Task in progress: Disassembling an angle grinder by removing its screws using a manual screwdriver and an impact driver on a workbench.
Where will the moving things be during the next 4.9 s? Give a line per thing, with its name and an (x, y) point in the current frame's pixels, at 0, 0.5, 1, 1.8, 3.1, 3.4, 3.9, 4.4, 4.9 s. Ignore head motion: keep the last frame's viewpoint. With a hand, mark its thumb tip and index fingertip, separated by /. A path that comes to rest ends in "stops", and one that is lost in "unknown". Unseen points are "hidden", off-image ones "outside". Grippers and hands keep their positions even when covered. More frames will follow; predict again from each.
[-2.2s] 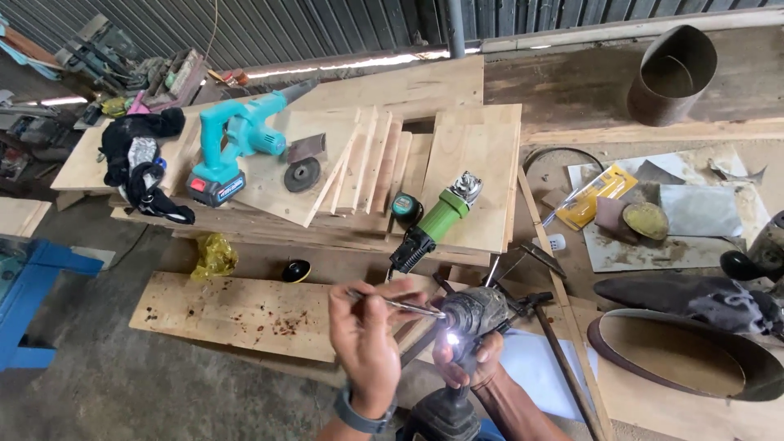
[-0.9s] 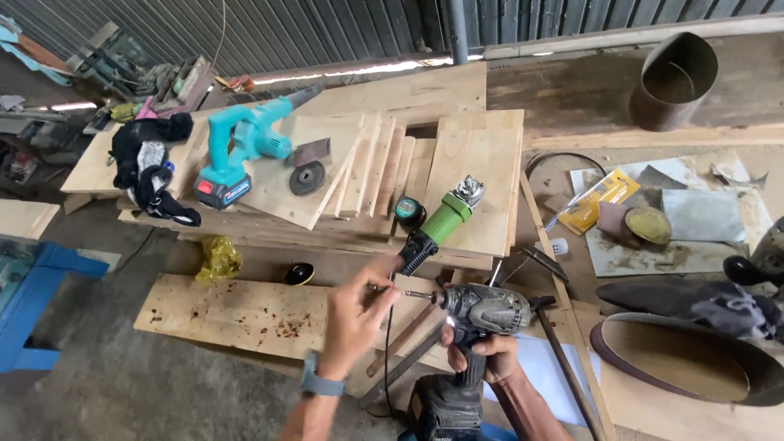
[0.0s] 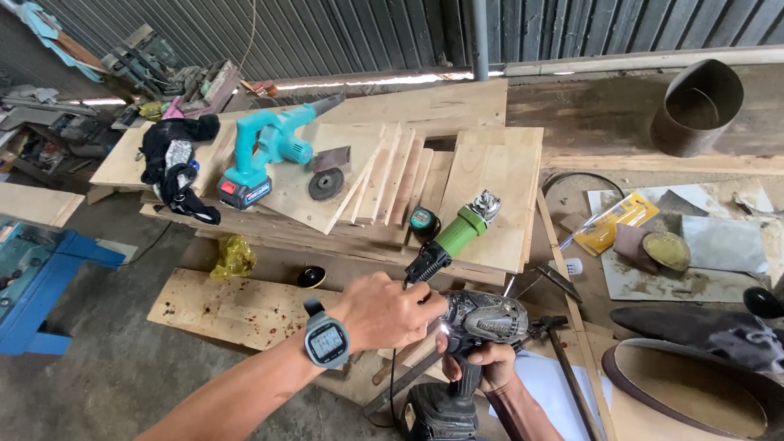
black cordless impact driver: (478, 336) (479, 338) (510, 335) (521, 180) (500, 174) (500, 177) (496, 175) (501, 173) (493, 171)
left hand: (435, 323)/(434, 301) (426, 314)/(434, 305) (456, 289)/(463, 286) (494, 227)/(471, 205) (492, 224)/(473, 208) stops
right hand: (475, 358)/(443, 345) (465, 362)/(440, 345) (498, 348)/(482, 322) (488, 184)/(501, 180) (469, 178)/(482, 174) (480, 180)/(492, 174) (472, 182)/(480, 175) (472, 182)/(481, 175) (461, 175)/(476, 164)

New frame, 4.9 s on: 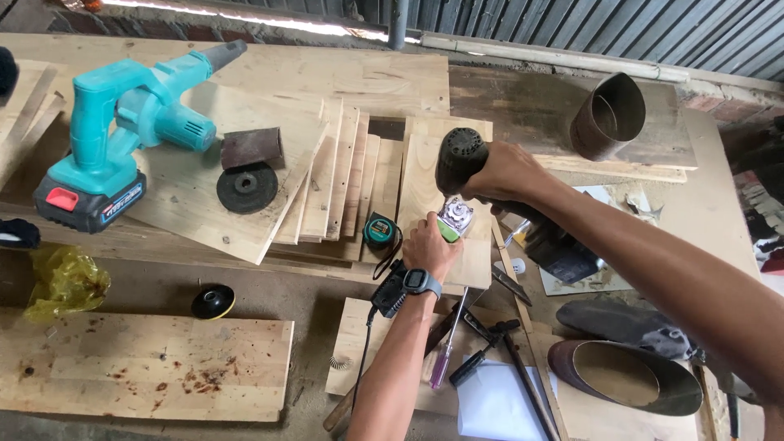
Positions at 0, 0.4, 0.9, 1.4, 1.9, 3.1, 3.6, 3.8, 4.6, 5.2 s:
black cordless impact driver: (500, 198) (498, 196) (500, 197) (498, 194) (502, 194) (550, 219) (548, 222) (545, 224) (530, 223) (529, 218)
left hand: (457, 240)/(436, 223) (458, 239)/(436, 221) (457, 240)/(435, 221) (456, 241)/(434, 220) (455, 241)/(435, 219) (457, 241)/(443, 208) stops
right hand: (461, 200)/(473, 184) (469, 204)/(466, 191) (471, 204)/(465, 192) (470, 202)/(466, 190) (471, 203)/(466, 191) (509, 226)/(513, 213) (511, 228)/(513, 216) (512, 229)/(512, 217) (496, 225)/(499, 217) (494, 221)/(494, 210)

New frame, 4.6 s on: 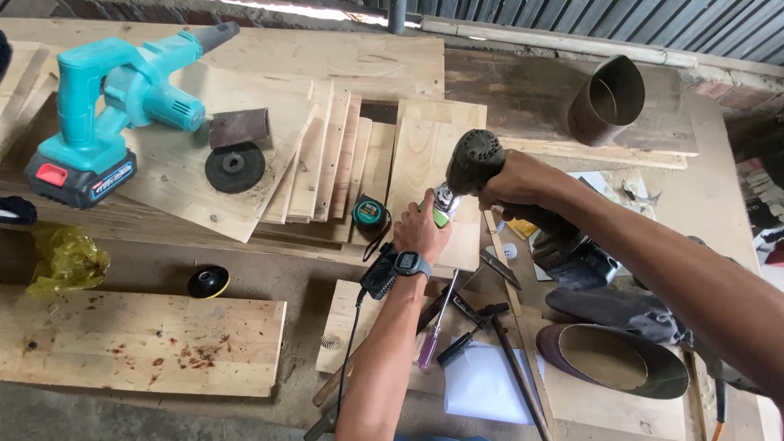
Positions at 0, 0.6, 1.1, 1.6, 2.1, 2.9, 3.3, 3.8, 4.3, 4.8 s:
black cordless impact driver: (512, 202) (512, 197) (512, 194) (512, 191) (519, 189) (535, 171) (533, 171) (534, 171) (530, 169) (508, 143)
right hand: (479, 204)/(482, 197) (476, 200)/(478, 190) (479, 202)/(479, 192) (480, 201)/(479, 190) (488, 198)/(487, 182) (493, 175)/(497, 164) (493, 175)/(500, 162) (505, 176)/(495, 159) (500, 174)/(494, 151) (480, 157)/(476, 141)

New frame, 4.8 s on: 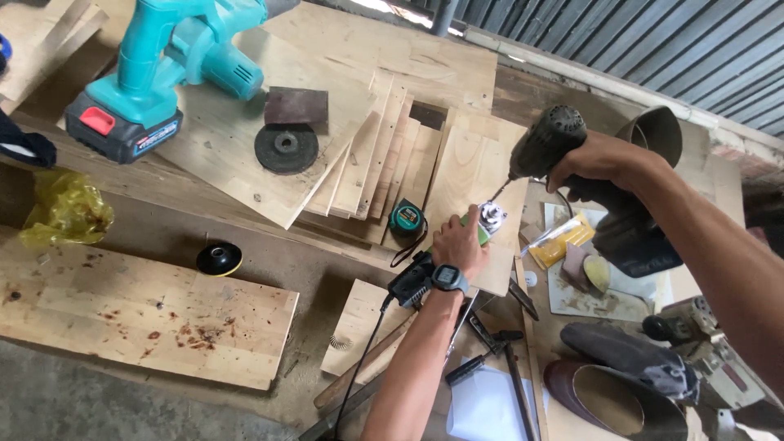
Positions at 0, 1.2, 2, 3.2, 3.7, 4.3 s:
black cordless impact driver: (582, 181) (586, 186) (618, 224) (611, 203) (604, 213) (609, 211)
right hand: (551, 190)/(545, 172) (540, 194)/(538, 183) (574, 220)/(582, 208) (573, 216)/(566, 210) (560, 215)/(559, 207) (564, 218)/(561, 212)

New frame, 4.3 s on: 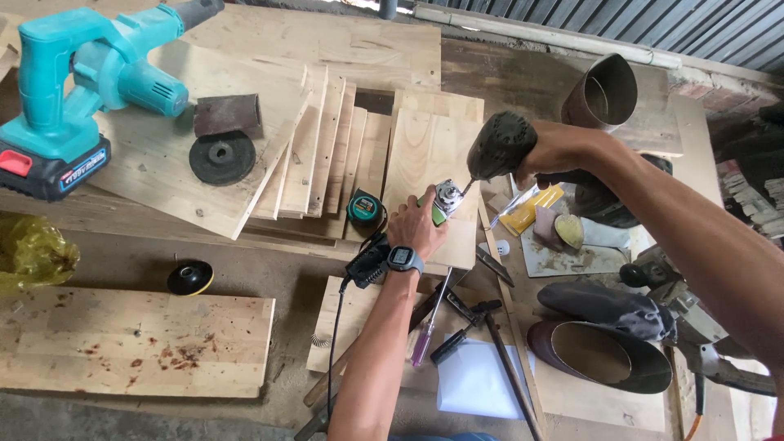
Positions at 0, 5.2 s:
left hand: (444, 225)/(432, 190) (20, 413)/(20, 407)

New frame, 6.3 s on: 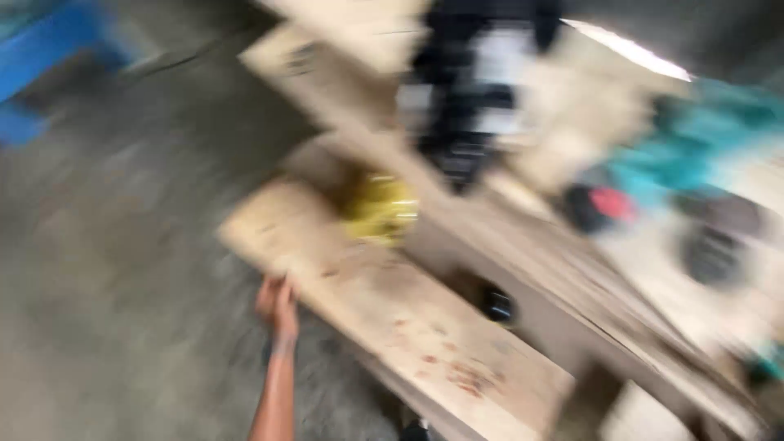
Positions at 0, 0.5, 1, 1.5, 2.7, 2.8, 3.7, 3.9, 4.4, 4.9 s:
small metal grinder part: (423, 375) outside outside outside outside outside outside outside outside hidden
left hand: (289, 279)/(286, 278) outside outside outside outside outside outside outside outside outside

